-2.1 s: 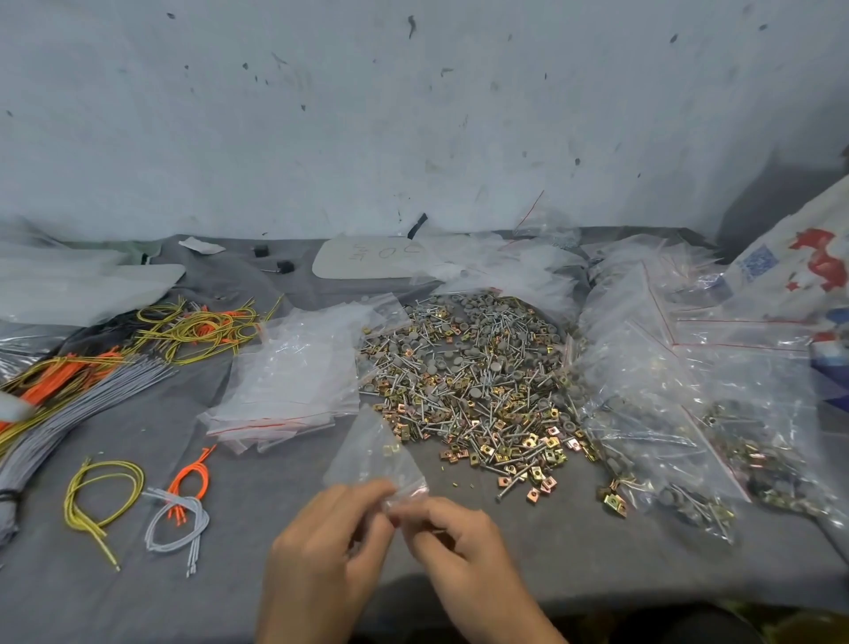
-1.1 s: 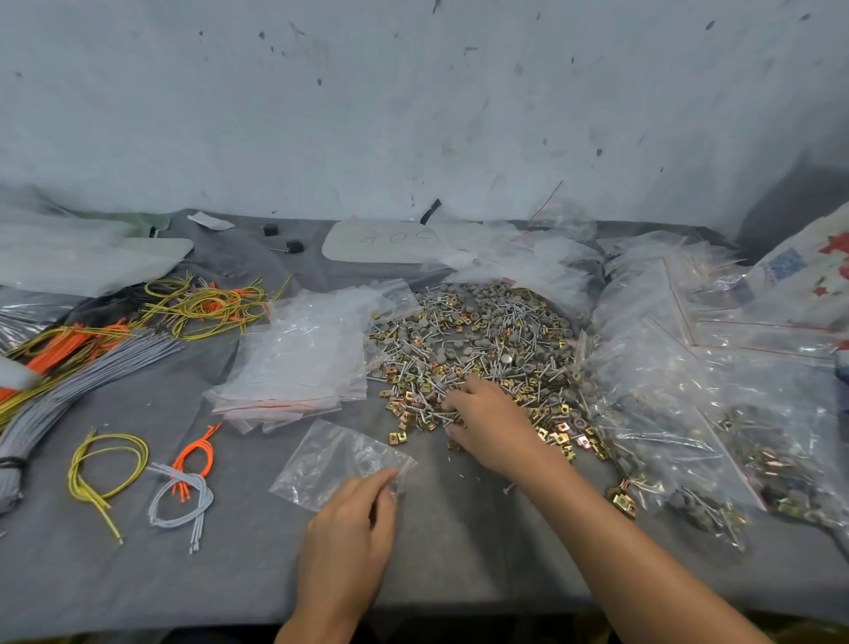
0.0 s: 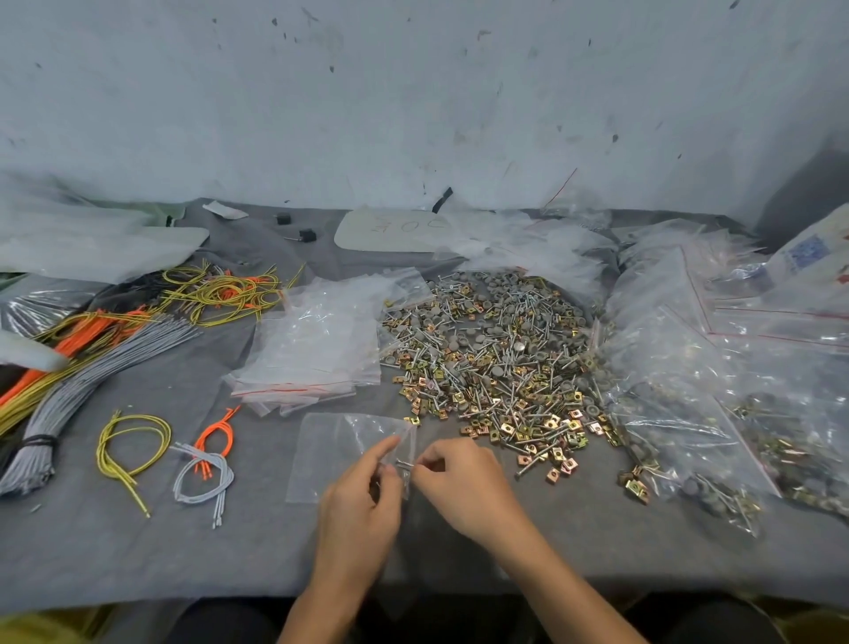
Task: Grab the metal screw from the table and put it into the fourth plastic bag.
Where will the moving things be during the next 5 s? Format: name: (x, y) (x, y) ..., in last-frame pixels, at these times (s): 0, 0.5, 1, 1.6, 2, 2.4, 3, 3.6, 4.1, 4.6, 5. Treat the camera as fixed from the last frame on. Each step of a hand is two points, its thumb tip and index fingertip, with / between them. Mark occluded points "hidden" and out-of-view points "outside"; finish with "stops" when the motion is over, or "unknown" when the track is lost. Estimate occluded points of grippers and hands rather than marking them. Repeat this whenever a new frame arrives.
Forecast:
small clear zip bag: (345, 455) (351, 457) (349, 459) (386, 453) (348, 467) (349, 466) (357, 454) (376, 415) (435, 449) (429, 453) (431, 458)
left hand: (390, 467)/(400, 435) (388, 468)/(396, 434) (379, 465)/(393, 434) (358, 450)/(375, 425) (341, 424)/(362, 420) (334, 402)/(355, 406) (342, 397)/(366, 399) (357, 415)/(381, 404) (443, 476)/(463, 457) (445, 482)/(463, 464) (446, 485)/(461, 464)
right hand: (415, 464)/(413, 472) (419, 461)/(417, 453) (413, 483)/(385, 463) (414, 469)/(394, 455) (371, 486)/(362, 466) (350, 443)/(356, 428) (358, 431)/(359, 422) (411, 435)/(392, 434) (555, 416)/(541, 411) (561, 423)/(560, 427) (577, 411)/(576, 424)

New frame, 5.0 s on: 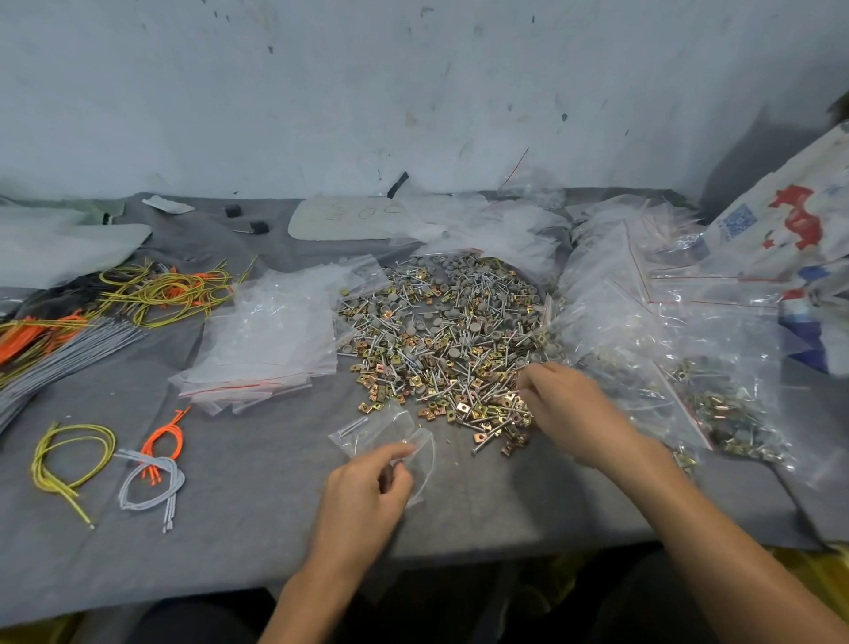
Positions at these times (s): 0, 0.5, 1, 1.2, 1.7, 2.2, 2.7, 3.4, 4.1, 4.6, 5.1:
small clear zip bag: (387, 442) (379, 437) (376, 439) (374, 434) (385, 430) (314, 441) (326, 454) stops
left hand: (404, 467)/(417, 446) (403, 472)/(411, 445) (402, 468)/(410, 437) (406, 465)/(416, 432) (367, 442)/(387, 411) (355, 457)/(369, 430) (377, 464)/(388, 440) stops
right hand: (528, 385)/(528, 398) (439, 453)/(447, 464) (439, 446)/(433, 452) (419, 454)/(421, 447) (360, 448)/(363, 420) (340, 451)/(339, 441) (473, 444)/(471, 445) (392, 470)/(382, 467) (468, 426)/(458, 422) (500, 412)/(501, 420) (401, 469)/(402, 467)

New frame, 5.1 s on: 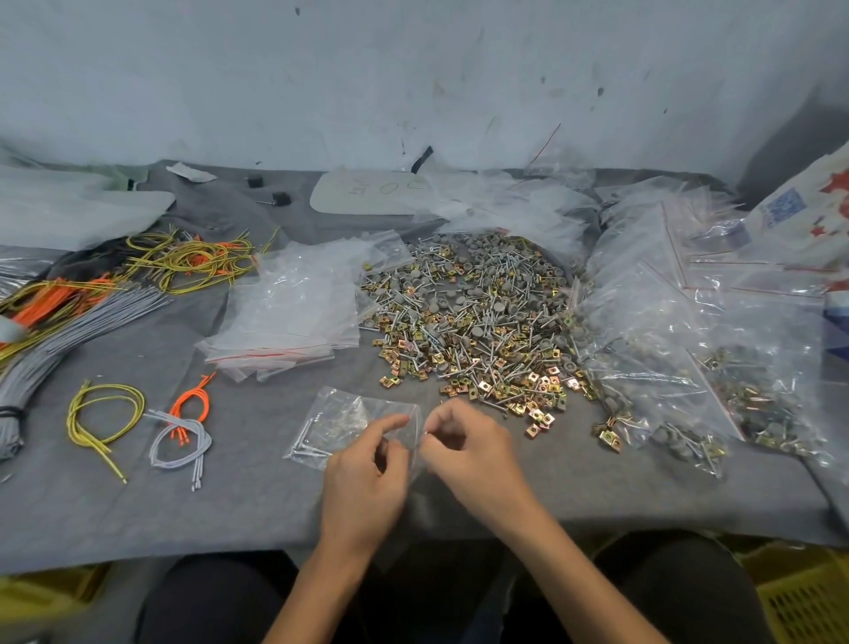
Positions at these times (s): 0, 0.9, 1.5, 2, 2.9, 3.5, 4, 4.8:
right hand: (424, 443)/(426, 441) (469, 410)/(474, 407) (407, 451)/(409, 449) (475, 392)/(473, 380) (416, 433)/(412, 447) (438, 405)/(438, 405) (432, 401)/(432, 390) (453, 398)/(447, 397)

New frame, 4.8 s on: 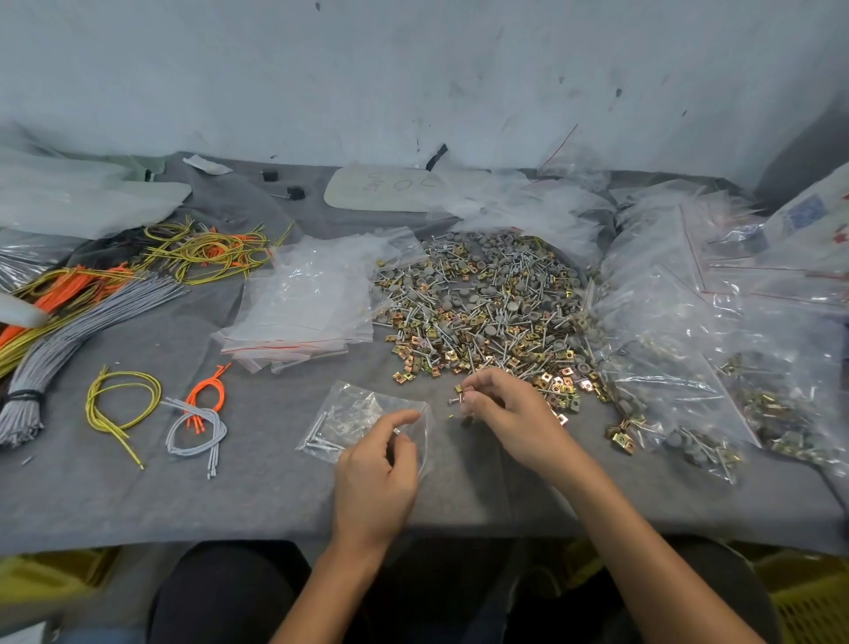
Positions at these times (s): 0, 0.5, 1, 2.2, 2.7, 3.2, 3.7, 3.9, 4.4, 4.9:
right hand: (467, 395)/(460, 394) (438, 436)/(434, 433) (405, 442)/(411, 438) (413, 443)/(414, 441) (475, 395)/(479, 392) (441, 432)/(434, 435) (399, 441)/(400, 431) (405, 445)/(400, 440) (450, 462)/(439, 455) (502, 353)/(491, 350)

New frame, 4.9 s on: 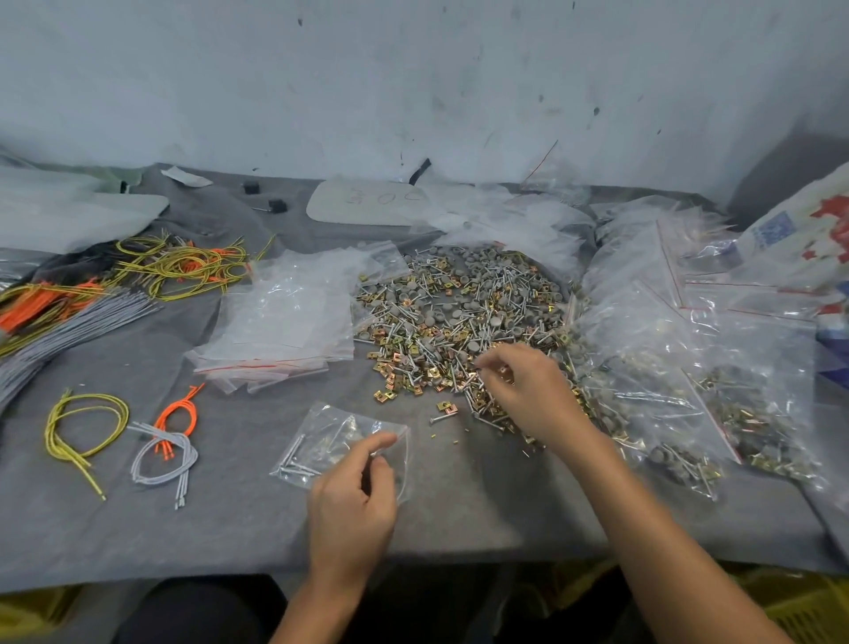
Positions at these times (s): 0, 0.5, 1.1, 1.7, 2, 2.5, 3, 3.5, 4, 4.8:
small grey metal piece: hidden hidden hidden hidden hidden hidden hidden hidden (496, 322) (419, 449)
right hand: (484, 371)/(474, 368) (470, 346)/(466, 341) (464, 393)/(465, 391) (431, 418)/(423, 422) (461, 352)/(464, 353) (451, 384)/(449, 391) (391, 459)/(386, 451) (478, 353)/(474, 355) (506, 330)/(504, 322) (422, 461)/(420, 458)

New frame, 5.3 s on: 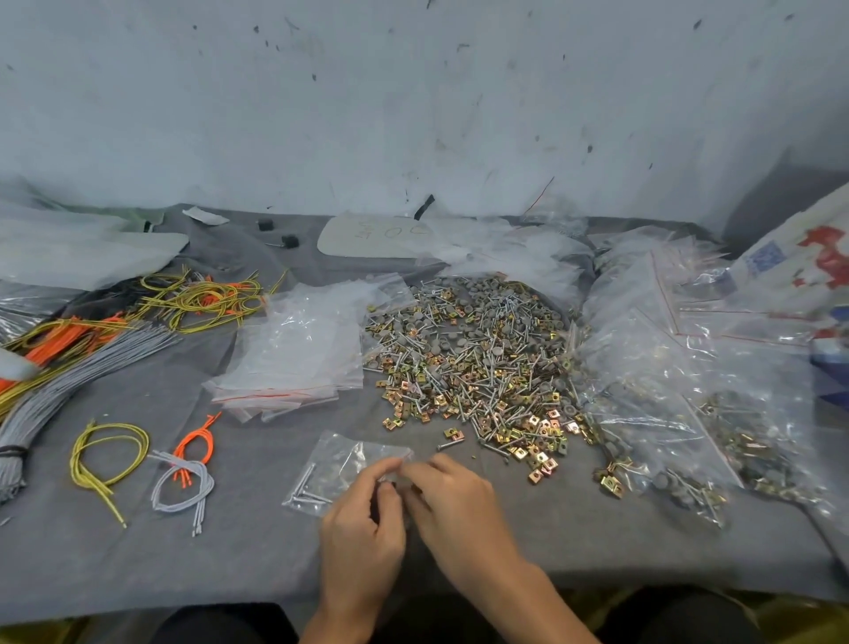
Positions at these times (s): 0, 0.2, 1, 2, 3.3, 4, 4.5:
small clear zip bag: (345, 471) (343, 471) (346, 473) (348, 472) (348, 476) (342, 475) (357, 501)
left hand: (385, 483)/(400, 461) (384, 481)/(399, 460) (390, 490)/(409, 462) (393, 494)/(410, 460) (388, 488)/(398, 462) (380, 487)/(388, 458) (411, 563)/(385, 509)
right hand: (400, 482)/(391, 469) (396, 486)/(388, 476) (459, 365)/(451, 360) (445, 339)/(444, 345) (426, 499)/(428, 501) (392, 492)/(396, 480) (412, 477)/(394, 467)

